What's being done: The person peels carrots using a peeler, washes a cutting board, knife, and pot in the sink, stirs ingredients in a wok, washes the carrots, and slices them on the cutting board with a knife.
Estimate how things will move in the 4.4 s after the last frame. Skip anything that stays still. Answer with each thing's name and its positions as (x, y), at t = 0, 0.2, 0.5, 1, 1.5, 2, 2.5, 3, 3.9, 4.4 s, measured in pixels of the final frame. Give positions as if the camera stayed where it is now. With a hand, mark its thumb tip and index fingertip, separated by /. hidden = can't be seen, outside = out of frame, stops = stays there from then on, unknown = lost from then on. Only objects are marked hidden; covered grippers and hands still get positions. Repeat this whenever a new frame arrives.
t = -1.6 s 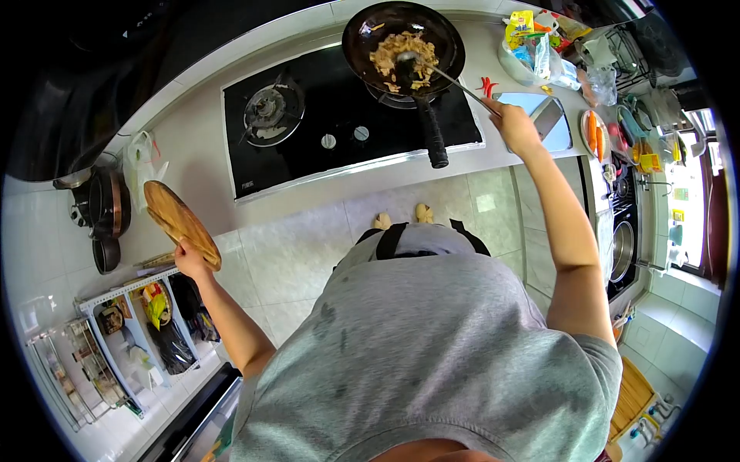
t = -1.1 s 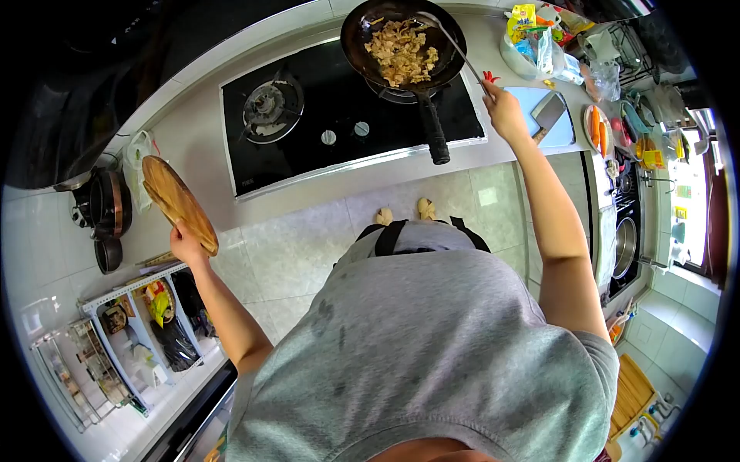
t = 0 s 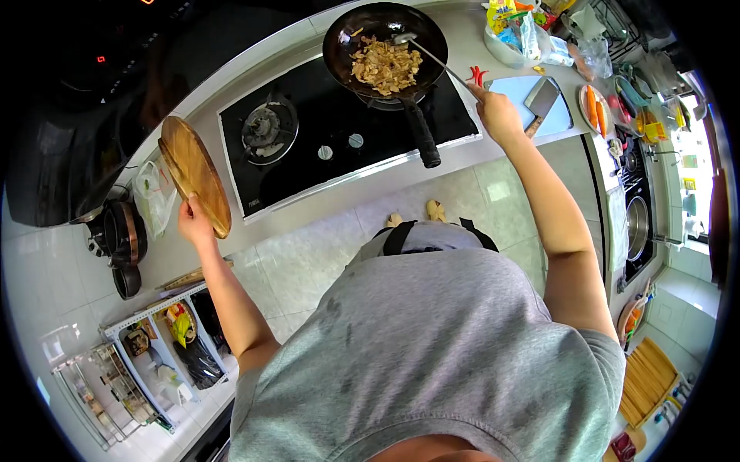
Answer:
round wooden lid: (195, 176) (198, 173) (208, 155) (233, 132) (290, 89) (386, 47) (384, 49) (386, 51) (391, 32) (391, 32)
long-handled metal cooking ladle: (441, 65) (440, 76) (427, 79) (456, 80) (445, 80) (458, 124) (458, 124) (458, 124) hidden hidden
slender carrot: hidden hidden hidden hidden hidden hidden hidden hidden (609, 113) (599, 100)
left hand: (190, 196)/(199, 199) (192, 191)/(201, 196) (200, 174)/(208, 181) (222, 149)/(226, 164) (280, 102)/(274, 117) (393, 50)/(378, 53) (388, 52)/(374, 56) (393, 53)/(374, 54) (606, 132)/(604, 118) (601, 121)/(594, 96)
right hand: (484, 105)/(472, 87) (478, 123)/(473, 105) (470, 117)/(459, 95) (507, 122)/(492, 104) (494, 123)/(478, 104) (502, 150)/(497, 128) (532, 187)/(528, 174) (541, 207)/(538, 195) (624, 228)/(625, 220) (637, 246)/(638, 242)

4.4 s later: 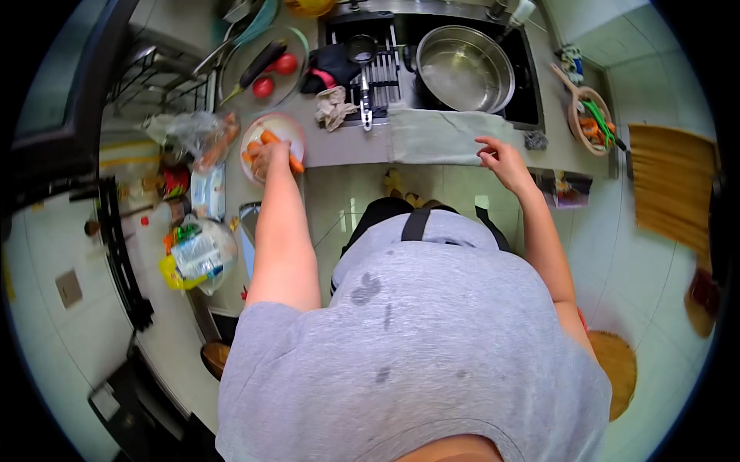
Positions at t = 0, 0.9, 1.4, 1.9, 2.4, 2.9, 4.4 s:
thick carrot: (266, 150) (356, 108) (463, 73) (453, 70) stops
medium carrot: (282, 150) (377, 99) (439, 79) (468, 72) (472, 78) (473, 63) (474, 76)
slender carrot: (253, 154) hidden hidden (446, 64) stops
left hand: (284, 148)/(250, 155) (379, 109)/(364, 86) (469, 86)/(451, 61) (472, 88)/(460, 78) (484, 82)/(482, 83) (474, 82)/(466, 83) outside
right hand: (482, 156)/(477, 142) (511, 117)/(505, 107) (481, 86)/(478, 81) (478, 76)/(480, 73) (464, 74)/(461, 77) (463, 62)/(472, 62) (486, 80)/(481, 74)

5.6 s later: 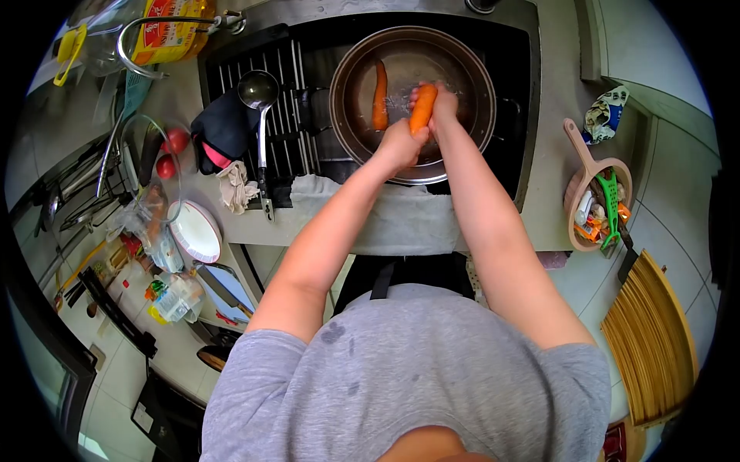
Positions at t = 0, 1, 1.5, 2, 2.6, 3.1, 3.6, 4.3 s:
thick carrot: (423, 107) (419, 141) (419, 141) (434, 111) (414, 92) (410, 159) (398, 219) (397, 199)
medium carrot: hidden (451, 118) (451, 118) (441, 109) (429, 100) (441, 159) (444, 196) (466, 164)
slender carrot: (380, 96) (397, 77) (413, 114) (397, 85) (398, 85) hidden hidden (413, 226)
left hand: (429, 130)/(426, 142) (409, 115)/(390, 100) (419, 130)/(405, 125) (435, 143)/(418, 99) (413, 117)/(399, 94) (449, 184)/(426, 148) (447, 238)/(430, 184) (436, 210)/(421, 185)
right hand: (434, 80)/(420, 86) (396, 85)/(394, 83) (416, 73)/(410, 76) (429, 103)/(454, 95) (424, 106)/(445, 88) (424, 151)/(407, 136) (435, 210)/(412, 173) (470, 135)/(448, 121)

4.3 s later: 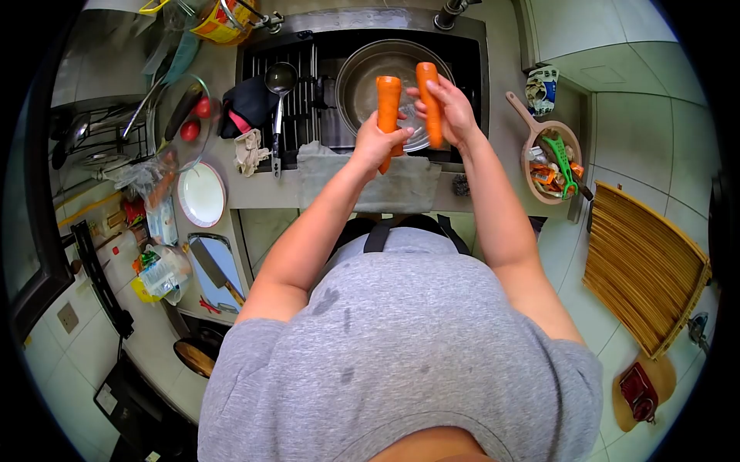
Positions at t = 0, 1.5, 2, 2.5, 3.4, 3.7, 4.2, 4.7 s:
thick carrot: (387, 113) (402, 60) (428, 109) (468, 178) (542, 249) (538, 251) (531, 238) (532, 236)
medium carrot: (430, 102) (403, 99) stops
slender carrot: (398, 146) (404, 112) stops
green plastic peeler: (561, 162) (561, 162) (561, 154) (574, 219) (556, 276) (548, 267) (542, 251) (541, 248)
left hand: (413, 130)/(402, 119) (405, 78)/(408, 70) (425, 128)/(425, 111) (452, 188)/(462, 153) (525, 255)/(533, 232) (523, 258)/(532, 242) (516, 244)/(524, 230) (516, 239)/(525, 223)
right hand: (429, 76)/(417, 77) (499, 94)/(482, 77) (572, 170)/(573, 168) (571, 228)/(572, 213) (560, 280)/(565, 267) (547, 268)/(557, 258) (538, 257)/(547, 245) (537, 247)/(540, 237)

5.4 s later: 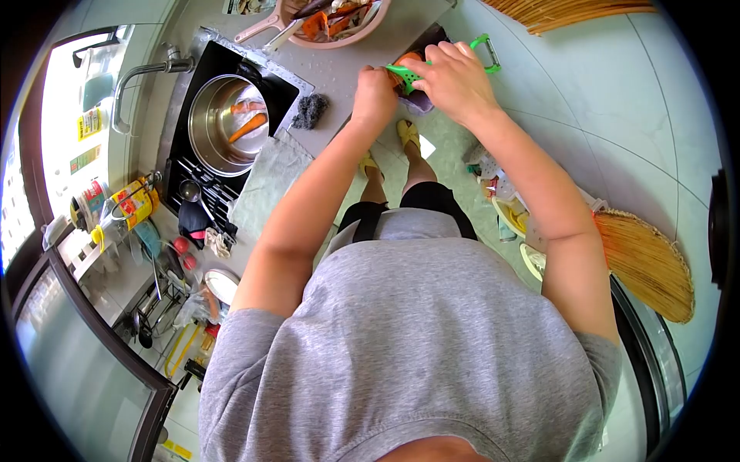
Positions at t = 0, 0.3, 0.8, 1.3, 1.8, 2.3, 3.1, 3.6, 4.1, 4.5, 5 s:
thick carrot: (400, 70) (397, 75) (369, 69) (374, 78) (405, 77) (312, 107) (219, 136) (233, 134) stops
medium carrot: (247, 107) (247, 107) (247, 107) (247, 107) (247, 107) (247, 107) (247, 107) (252, 129) (209, 119) (221, 134) (359, 77)
green plastic peeler: (439, 66) (442, 56) (464, 63) (427, 70) (459, 53) (418, 70) (308, 109) (329, 109) (346, 98) (374, 90) (435, 71)
left hand: (389, 89)/(389, 77) (388, 95)/(389, 80) (365, 85)/(368, 81) (360, 83)/(373, 92) (384, 86)/(392, 99) (306, 122)/(315, 127) (223, 142)/(219, 143) (249, 128)/(249, 127) (216, 124)/(202, 118) (225, 132)/(227, 130) (347, 79)/(363, 77)
right hand: (419, 81)/(410, 62) (424, 67)/(418, 59) (443, 62)/(442, 50) (412, 80)/(399, 59) (439, 60)/(430, 50) (430, 76)/(439, 62) (322, 112)/(329, 103) (339, 116)/(344, 107) (361, 107)/(364, 97) (382, 101)/(399, 83) (422, 83)/(426, 59)

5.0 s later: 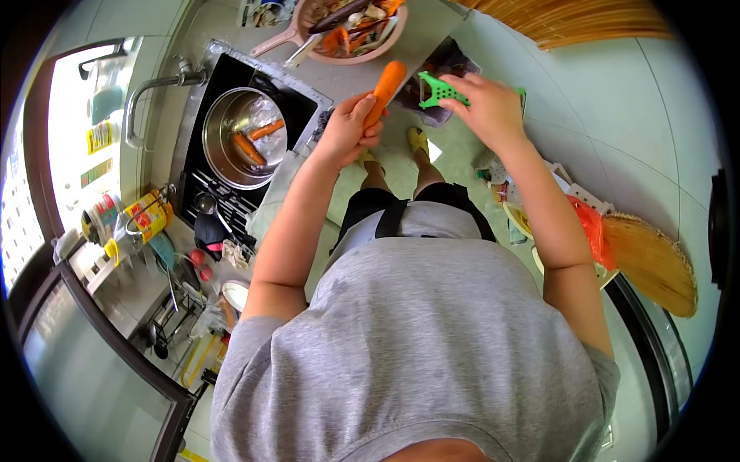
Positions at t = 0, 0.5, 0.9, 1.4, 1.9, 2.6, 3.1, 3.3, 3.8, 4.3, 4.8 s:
medium carrot: (383, 95) (420, 87) (420, 89) (412, 96) (401, 96) (454, 77) (426, 94) (419, 100) (414, 94) (402, 93) (413, 95)
green plastic peeler: (460, 95) (462, 88) (471, 67) (450, 77) (453, 73) (480, 111) (479, 102) (464, 95) (479, 65) (475, 76) (460, 88)
left hand: (373, 98)/(387, 95) (408, 89)/(420, 95) (407, 92)/(417, 105) (398, 98)/(409, 107) (388, 98)/(399, 104) (456, 103)/(454, 90) (421, 119)/(421, 108) (420, 119)/(417, 109) (408, 119)/(407, 105) (394, 101)/(407, 106) (407, 105)/(408, 113)
right hand: (445, 102)/(448, 79) (442, 102)/(438, 81) (450, 74)/(453, 69) (430, 84)/(445, 77) (438, 71)/(443, 66) (464, 103)/(466, 105) (459, 109)/(459, 88) (443, 112)/(438, 91) (462, 71)/(462, 70) (460, 77)/(462, 62) (437, 103)/(430, 83)

